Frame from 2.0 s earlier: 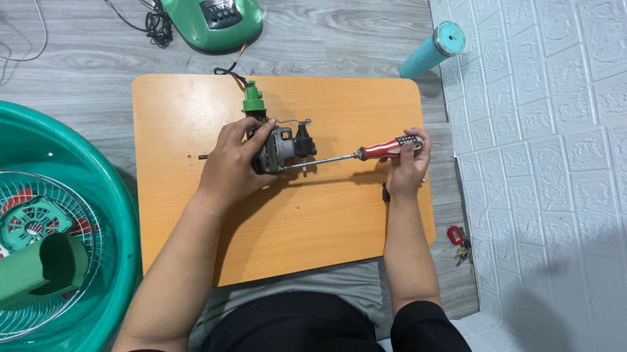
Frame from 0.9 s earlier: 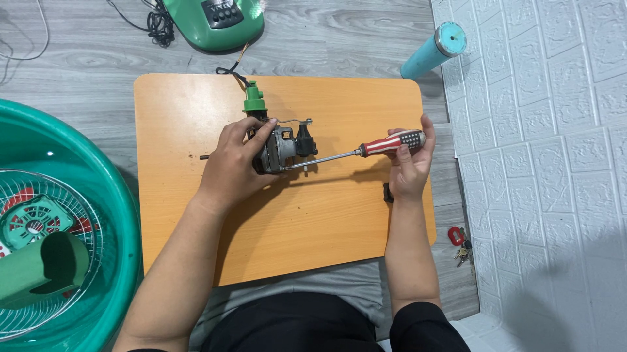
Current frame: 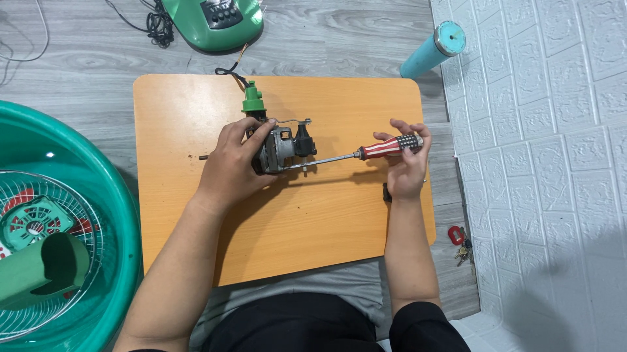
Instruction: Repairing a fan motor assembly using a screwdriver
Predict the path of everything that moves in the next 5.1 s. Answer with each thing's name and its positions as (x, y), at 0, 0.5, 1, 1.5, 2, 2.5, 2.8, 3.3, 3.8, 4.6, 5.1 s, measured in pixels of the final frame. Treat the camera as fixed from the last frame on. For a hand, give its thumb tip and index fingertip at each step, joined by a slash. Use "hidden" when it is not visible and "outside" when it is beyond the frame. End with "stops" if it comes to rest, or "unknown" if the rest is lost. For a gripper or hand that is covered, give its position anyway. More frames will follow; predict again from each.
screwdriver with stars-and-stripes handle: (364, 153) (366, 154) (366, 159) (364, 159) (367, 156) (366, 154) (366, 156) (365, 156) (368, 159) (473, 203) (478, 206)
left hand: (274, 175)/(274, 121) (275, 176)/(274, 122) (274, 175)/(276, 122) (278, 175)/(286, 130) (277, 174)/(286, 132) (280, 175)/(288, 132) (281, 176)/(287, 132) (280, 176)/(287, 132) (281, 174)/(287, 133) (282, 175)/(284, 137) (284, 174)/(283, 129)
right hand: (405, 143)/(415, 128) (402, 144)/(414, 133) (396, 143)/(409, 144) (397, 139)/(401, 146) (409, 149)/(425, 128) (412, 140)/(416, 133) (410, 139)/(411, 138) (409, 135)/(404, 140) (415, 140)/(412, 144) (529, 212)/(534, 213) (536, 216)/(540, 217)

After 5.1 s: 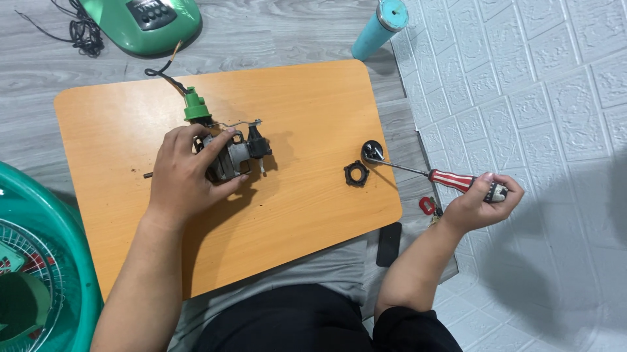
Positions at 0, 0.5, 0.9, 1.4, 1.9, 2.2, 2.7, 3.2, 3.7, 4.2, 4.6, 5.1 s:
screwdriver with stars-and-stripes handle: (438, 177) (446, 180) (401, 177) (343, 173) (333, 148) (326, 143) (320, 141) (313, 128) (303, 129) (328, 119) stops
fan motor assembly with green neck: (226, 155) (225, 155) (220, 152) (211, 151) (213, 152) (215, 151) (219, 154) (222, 153) (225, 151) (230, 154) stops
small metal screw: hidden (374, 159) (308, 166) (235, 183) (229, 168) (231, 161) (229, 158) (226, 151) (218, 152) (229, 134) stops
left hand: (242, 174)/(231, 127) (244, 175)/(229, 128) (249, 179)/(240, 143) (243, 180)/(242, 170) (231, 163)/(235, 149) (227, 158)/(236, 146) (224, 156)/(230, 148) (219, 150)/(225, 142) (235, 157)/(212, 116) (253, 177)/(217, 118) (246, 172)/(218, 129) (245, 172)/(218, 132)
right hand: (491, 179)/(494, 178) (502, 187)/(507, 184) (472, 180)/(474, 170) (421, 159)/(425, 151) (403, 126)/(402, 121) (393, 121)/(391, 118) (387, 123)/(385, 114) (361, 110)/(371, 101) (354, 108)/(363, 101) (384, 99)/(389, 98) stops

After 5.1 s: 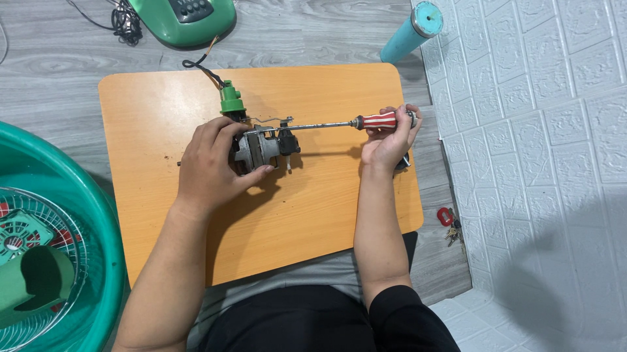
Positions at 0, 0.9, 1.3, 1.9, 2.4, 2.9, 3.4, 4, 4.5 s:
screwdriver with stars-and-stripes handle: (351, 123) (349, 125) (342, 131) (343, 132) (342, 132) (343, 132) (342, 133) (339, 132) (336, 130)
small metal screw: (250, 132) (258, 145) (263, 151) (261, 151) (263, 150) (263, 148) (259, 150) (257, 149) (251, 150)
left hand: (267, 168)/(245, 127) (272, 162)/(255, 124) (266, 153)/(263, 147) (262, 149)/(262, 143) (263, 149)/(262, 143) (259, 148)/(259, 141) (257, 148)/(256, 143) (253, 148)/(254, 143) (260, 151)/(257, 133)
right hand: (407, 106)/(412, 106) (401, 107)/(405, 106) (391, 110)/(395, 107) (393, 111)/(398, 108) (394, 111)/(399, 108) (394, 111)/(399, 108) (397, 115)/(404, 108) (381, 113)/(401, 103) (381, 112)/(398, 103)

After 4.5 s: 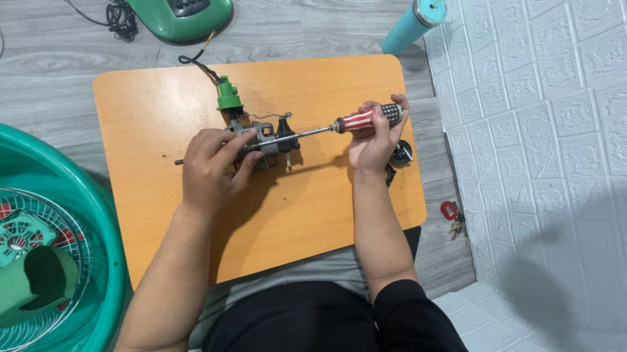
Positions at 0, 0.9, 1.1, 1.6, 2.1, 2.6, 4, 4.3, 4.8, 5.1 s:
screwdriver with stars-and-stripes handle: (336, 126) (352, 116) (352, 116) (352, 116) (351, 116) (349, 116) (349, 126) stops
small metal screw: (249, 148) hidden hidden hidden hidden hidden (268, 151) (268, 151) (266, 150) (260, 147)
left hand: (257, 149)/(254, 130) (269, 172)/(250, 119) (269, 170)/(250, 120) (269, 170)/(251, 119) (270, 170)/(249, 119) (270, 169)/(249, 119) (270, 154)/(269, 146) (269, 152)/(267, 145) (264, 150)/(266, 145) (259, 147)/(258, 142)
right hand: (382, 107)/(399, 97) (400, 99)/(413, 96) (400, 99)/(412, 96) (399, 100)/(412, 97) (398, 100)/(411, 97) (397, 99)/(410, 96) (393, 104)/(405, 97) (393, 104)/(406, 97) (392, 104)/(407, 96) (395, 110)/(413, 99)

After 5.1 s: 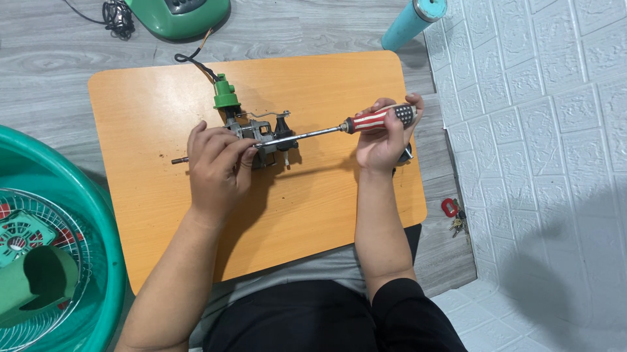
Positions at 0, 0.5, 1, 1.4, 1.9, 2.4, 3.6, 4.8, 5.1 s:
screwdriver with stars-and-stripes handle: (346, 126) (337, 127) (339, 127) (338, 124) (350, 114) stops
small metal screw: (257, 146) (248, 143) (251, 145) (247, 146) (264, 129) (260, 128) (248, 134) hidden hidden
left hand: (256, 146)/(255, 141) (245, 140)/(245, 138) (247, 143)/(247, 141) (252, 145)/(247, 135) (275, 168)/(244, 110) (261, 168)/(244, 120) (264, 161)/(245, 123) (261, 165)/(247, 122) (260, 165)/(246, 122)
right hand: (393, 108)/(411, 96) (383, 118)/(408, 95) (381, 116)/(412, 90) (380, 108)/(402, 88) (398, 98)/(408, 88) stops

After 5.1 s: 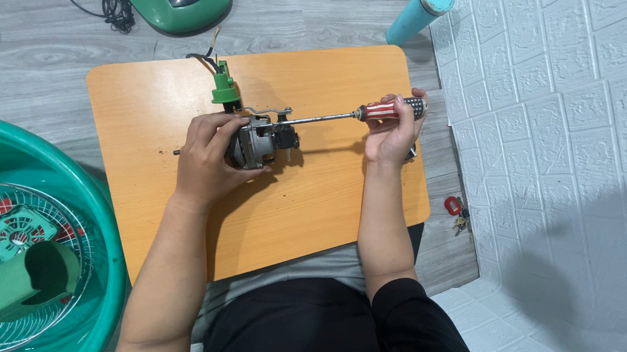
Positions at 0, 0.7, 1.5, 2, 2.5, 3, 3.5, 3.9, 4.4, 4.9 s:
left hand: (261, 164)/(247, 120) (261, 164)/(246, 119) (260, 163)/(246, 119) (265, 164)/(249, 119) (268, 165)/(250, 119) (270, 167)/(249, 117) (271, 167)/(249, 115) (260, 177)/(246, 117) stops
right hand: (405, 97)/(419, 90) (401, 97)/(416, 90) (400, 97)/(416, 91) (394, 97)/(413, 90) (397, 95)/(420, 88) (404, 96)/(423, 78) (415, 100)/(421, 80) (423, 100)/(423, 79) (416, 100)/(415, 79) (419, 103)/(418, 76)

